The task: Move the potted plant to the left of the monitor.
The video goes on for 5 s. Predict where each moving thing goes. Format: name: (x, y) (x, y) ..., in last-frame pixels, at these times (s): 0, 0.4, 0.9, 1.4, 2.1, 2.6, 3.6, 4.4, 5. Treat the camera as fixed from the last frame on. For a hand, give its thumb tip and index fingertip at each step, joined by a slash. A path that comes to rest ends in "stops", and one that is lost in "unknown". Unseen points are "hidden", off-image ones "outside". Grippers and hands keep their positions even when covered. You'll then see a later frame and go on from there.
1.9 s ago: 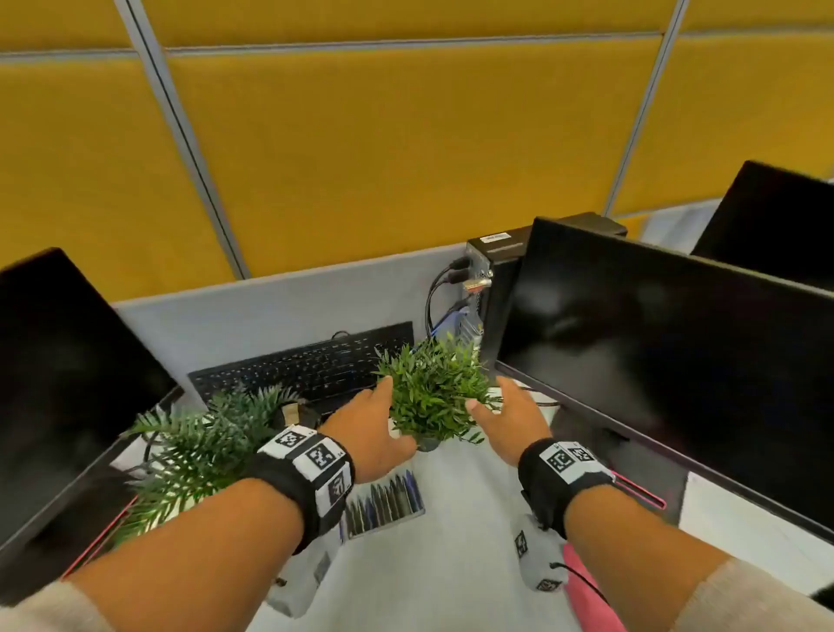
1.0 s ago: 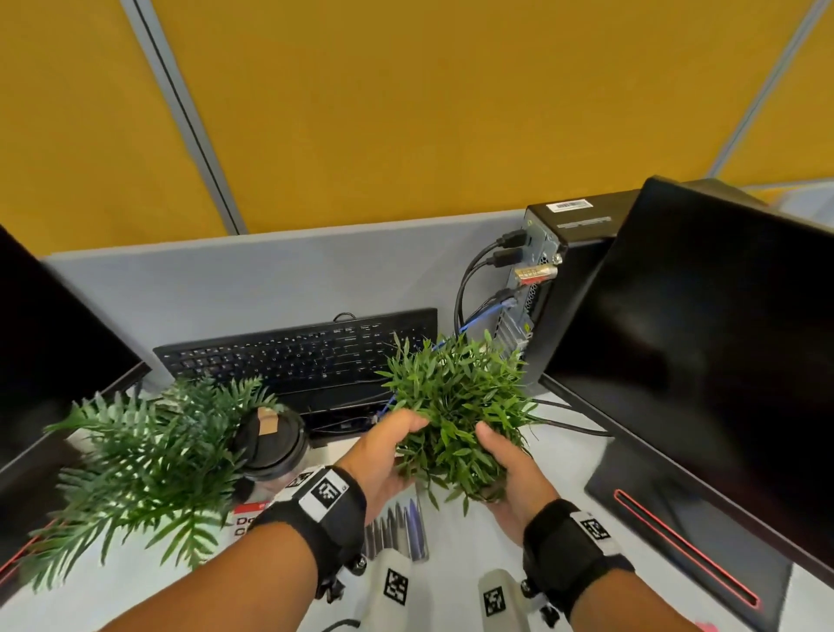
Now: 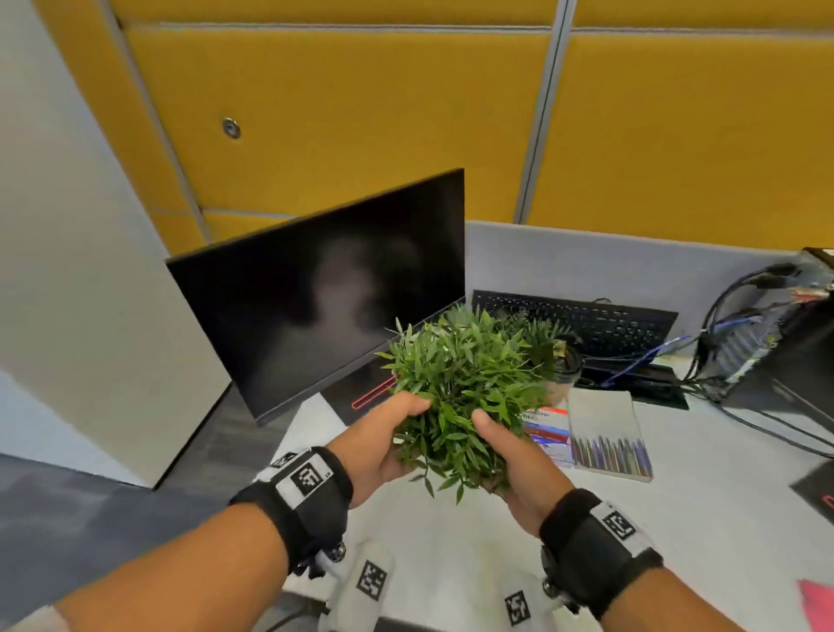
bushy light-green potted plant: (459, 394) (385, 391) stops
coffee cup with black lid: (560, 370) (560, 370) (560, 370) (560, 370) (560, 370) (560, 366) (461, 474) (318, 444) (325, 439)
left hand: (429, 406)/(443, 409) (363, 394)/(376, 401) (367, 390)/(376, 399) (355, 393)/(336, 362) (581, 433)/(570, 432) (565, 394)/(542, 385) (458, 522)/(456, 468) (314, 477)/(312, 441) (395, 532)/(402, 533)
right hand: (470, 421)/(455, 408) (385, 400)/(381, 407) (382, 396)/(388, 405) (433, 408)/(454, 407) (586, 410)/(594, 393) (558, 394)/(561, 354) (446, 513)/(466, 457) (308, 476)/(330, 438) (451, 480)/(442, 479)

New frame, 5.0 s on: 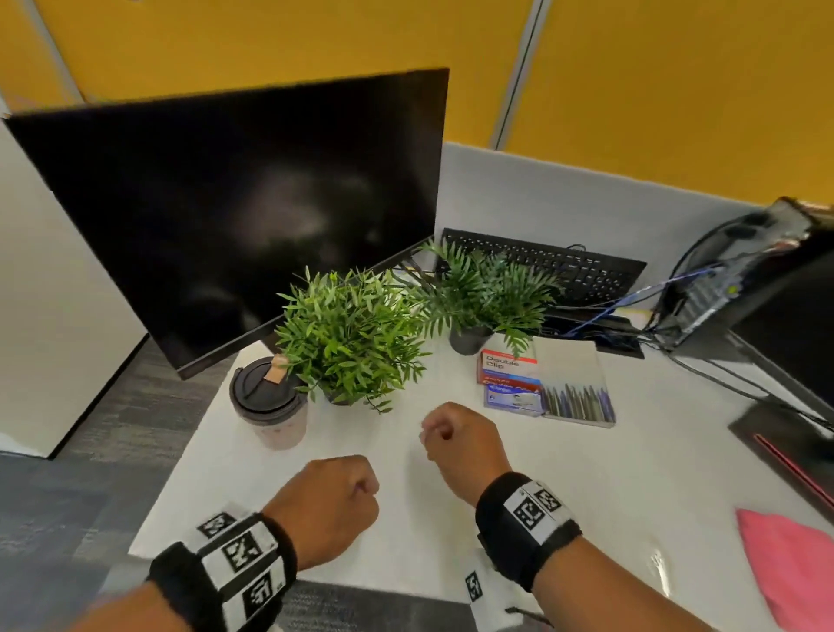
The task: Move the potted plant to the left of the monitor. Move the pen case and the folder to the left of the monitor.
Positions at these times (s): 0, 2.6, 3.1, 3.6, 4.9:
dark-green potted fern: (485, 297) (199, 461) (184, 449) stops
flat clear case of pens: (573, 383) (573, 383) (573, 383) (573, 383) (618, 385)
right hand: (431, 434)/(421, 434) (240, 514)/(256, 491) (333, 514)/(321, 512) (516, 431)/(507, 429) (622, 390)/(630, 386)

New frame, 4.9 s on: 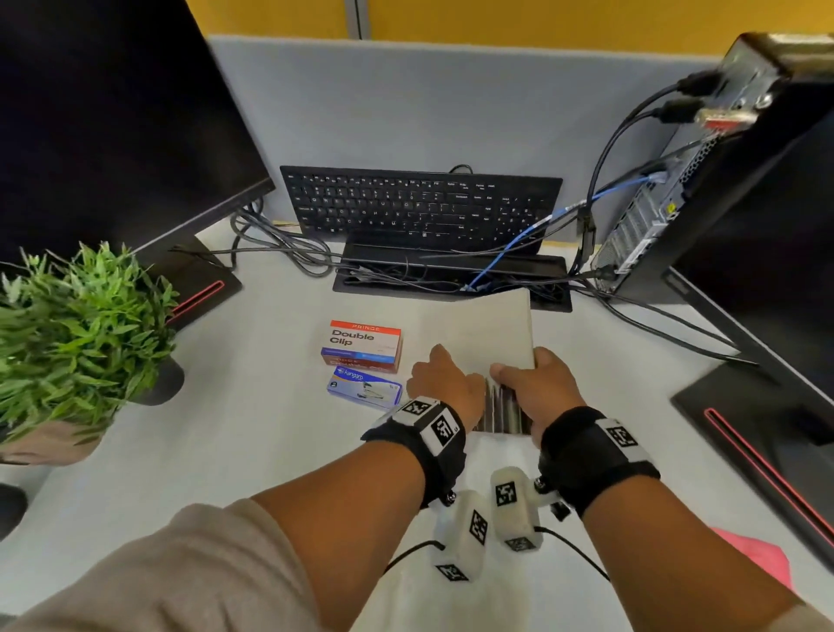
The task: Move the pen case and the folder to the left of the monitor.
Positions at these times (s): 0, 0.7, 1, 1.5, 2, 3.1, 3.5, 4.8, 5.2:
flat clear case of pens: (495, 358) (201, 502) (40, 599) (23, 585) (34, 579) outside stops
red and white Double Clip box: (362, 345) (362, 345) (362, 345) (362, 345) (362, 345) (348, 349) (358, 340) outside outside
small blue staples box: (364, 387) (364, 387) (364, 387) (364, 387) (364, 387) (355, 394) (386, 394) outside outside
left hand: (474, 373)/(442, 357) (153, 493)/(178, 471) outside outside outside (308, 420)/(318, 389) (350, 400)/(361, 374) outside/(34, 545) outside/(27, 614)
right hand: (492, 367)/(506, 359) (227, 465)/(221, 428) (68, 573)/(87, 551) (63, 575)/(104, 545) (99, 573)/(128, 532) (365, 364)/(364, 342) (381, 364)/(369, 337) (61, 551)/(66, 507) (63, 555)/(63, 513)

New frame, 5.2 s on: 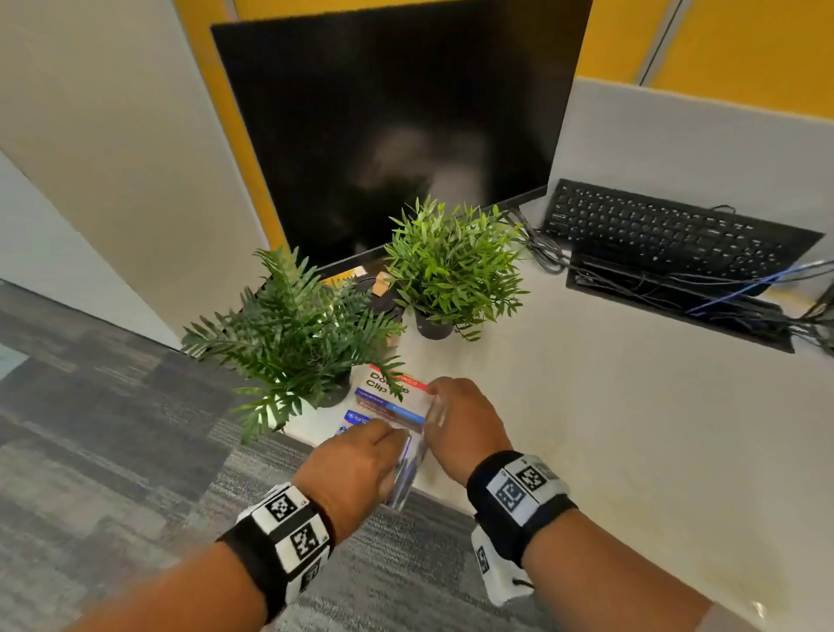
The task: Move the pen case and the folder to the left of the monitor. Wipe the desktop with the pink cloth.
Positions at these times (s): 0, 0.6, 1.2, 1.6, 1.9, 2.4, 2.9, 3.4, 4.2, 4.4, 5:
red and white Double Clip box: (394, 394) (440, 418) hidden hidden hidden hidden hidden hidden hidden hidden hidden
small blue staples box: (365, 425) (419, 462) hidden hidden hidden hidden hidden hidden hidden hidden hidden
left hand: (395, 475)/(401, 456) (675, 509)/(677, 465) outside (819, 481)/(833, 461) (797, 465)/(811, 438) (761, 451)/(776, 429) (745, 426)/(755, 411) (707, 416)/(734, 394) (699, 404)/(725, 388) (696, 401)/(721, 382) (684, 395)/(711, 377)
right hand: (429, 421)/(425, 392) (675, 493)/(674, 460) outside outside outside outside (812, 434)/(794, 416) outside outside (832, 428)/(798, 399) outside

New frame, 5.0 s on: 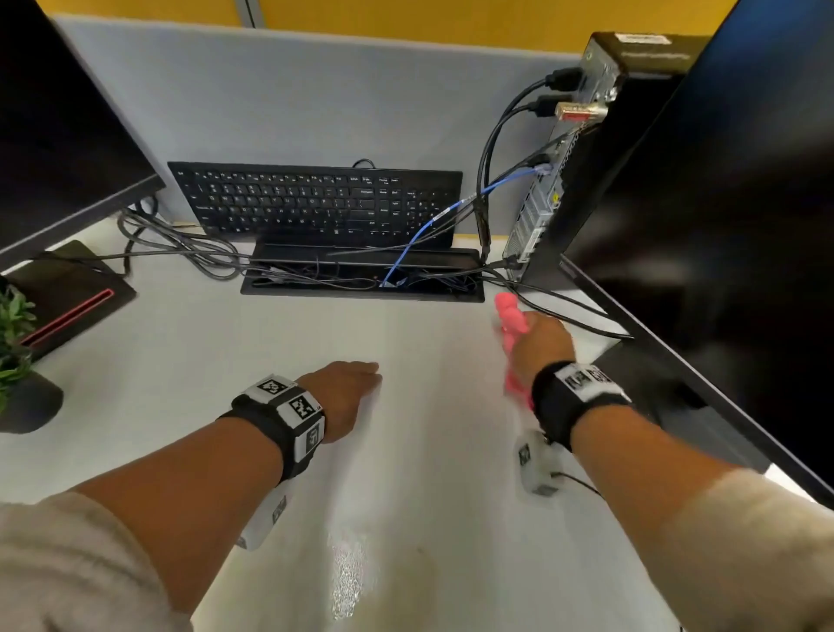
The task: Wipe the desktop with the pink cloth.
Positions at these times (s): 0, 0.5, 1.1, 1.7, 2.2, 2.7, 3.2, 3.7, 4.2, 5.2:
pink cloth: (512, 339) (391, 541) (325, 453) (404, 361) (340, 483) (228, 464) (370, 358) (329, 471) (261, 378) (204, 552)
left hand: (343, 400)/(381, 363) (324, 392)/(356, 356) (327, 402)/(346, 374) (295, 398)/(329, 364) (262, 412)/(308, 375) (255, 400)/(285, 362) (228, 395)/(277, 357) (233, 401)/(278, 364) (229, 396)/(266, 375) (113, 436)/(156, 408)
right hand: (514, 366)/(500, 316) (390, 542)/(369, 551) (321, 462)/(314, 465) (401, 349)/(398, 377) (358, 476)/(327, 489) (198, 473)/(210, 488) (368, 350)/(371, 345) (341, 457)/(324, 476) (252, 392)/(257, 398) (213, 527)/(206, 542)

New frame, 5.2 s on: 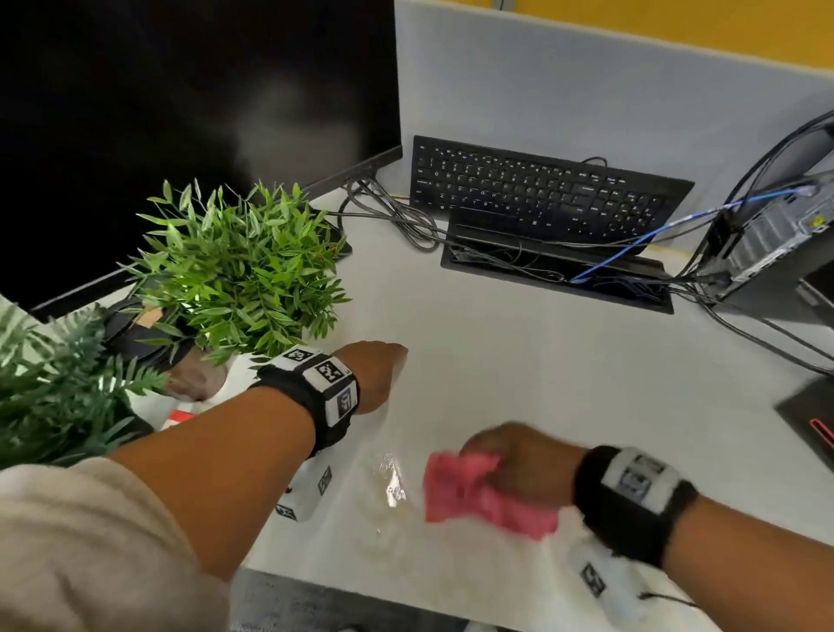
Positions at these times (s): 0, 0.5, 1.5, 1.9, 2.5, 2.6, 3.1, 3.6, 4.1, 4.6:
pink cloth: (476, 494) (383, 399) (391, 591) (415, 299) (377, 583) (416, 614) (467, 450) (514, 550) outside (515, 547)
left hand: (375, 375)/(395, 357) (366, 376)/(368, 364) (354, 417)/(377, 394) (350, 446)/(344, 465) (381, 452)/(376, 462) (398, 464)/(394, 475) (421, 449)/(424, 434) (437, 482)/(446, 475) (446, 494)/(453, 486) (476, 495)/(486, 480)
right hand: (483, 473)/(475, 486) (358, 400)/(366, 406) (418, 569)/(401, 575) (410, 317)/(409, 301) (386, 618)/(372, 610) outside (486, 466)/(472, 467) (522, 564)/(506, 559) outside (534, 576)/(510, 547)

